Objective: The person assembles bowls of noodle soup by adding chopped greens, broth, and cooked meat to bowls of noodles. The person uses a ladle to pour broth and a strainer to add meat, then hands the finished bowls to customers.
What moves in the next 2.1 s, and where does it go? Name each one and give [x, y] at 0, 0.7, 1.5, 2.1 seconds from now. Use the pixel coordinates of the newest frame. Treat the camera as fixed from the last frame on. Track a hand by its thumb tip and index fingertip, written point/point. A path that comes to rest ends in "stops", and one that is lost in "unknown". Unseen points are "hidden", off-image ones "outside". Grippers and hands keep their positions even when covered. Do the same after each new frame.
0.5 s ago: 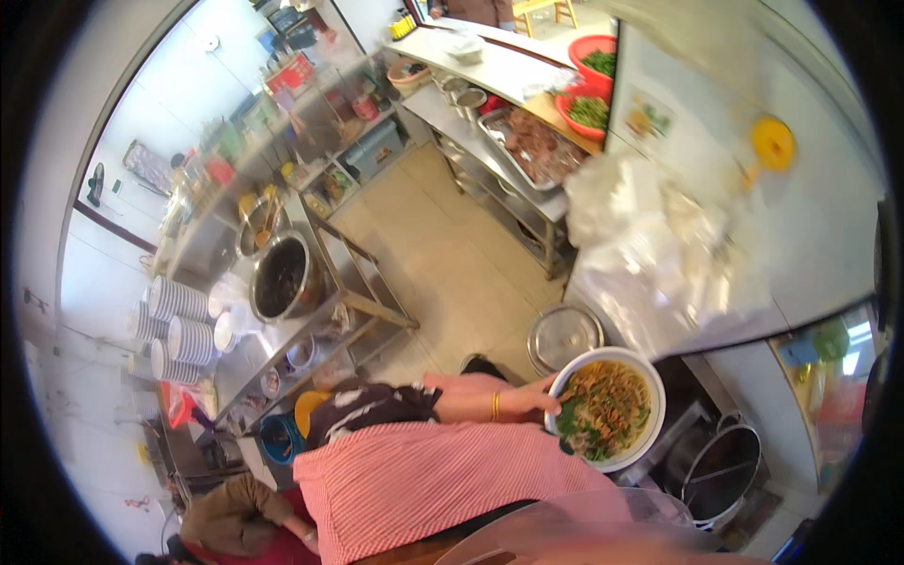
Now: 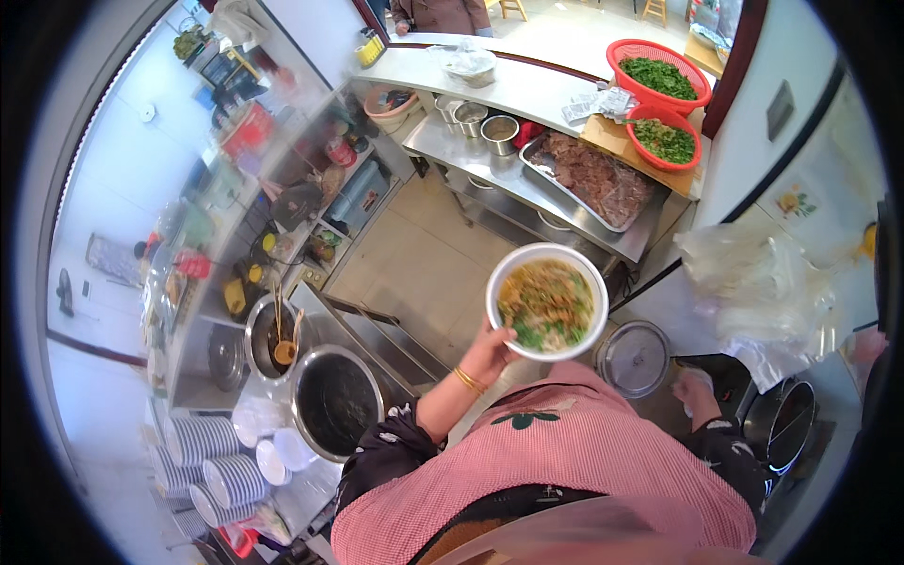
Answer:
white bowl of noodle soup: [547, 302] [401, 102] [449, 71] [447, 70]
left hand: [514, 332]/[510, 303] [377, 102]/[382, 93] [406, 64]/[410, 62] [424, 127]/[411, 127]
right hand: [678, 388]/[680, 387] [486, 144]/[484, 144] [438, 97]/[440, 96] [429, 101]/[428, 98]

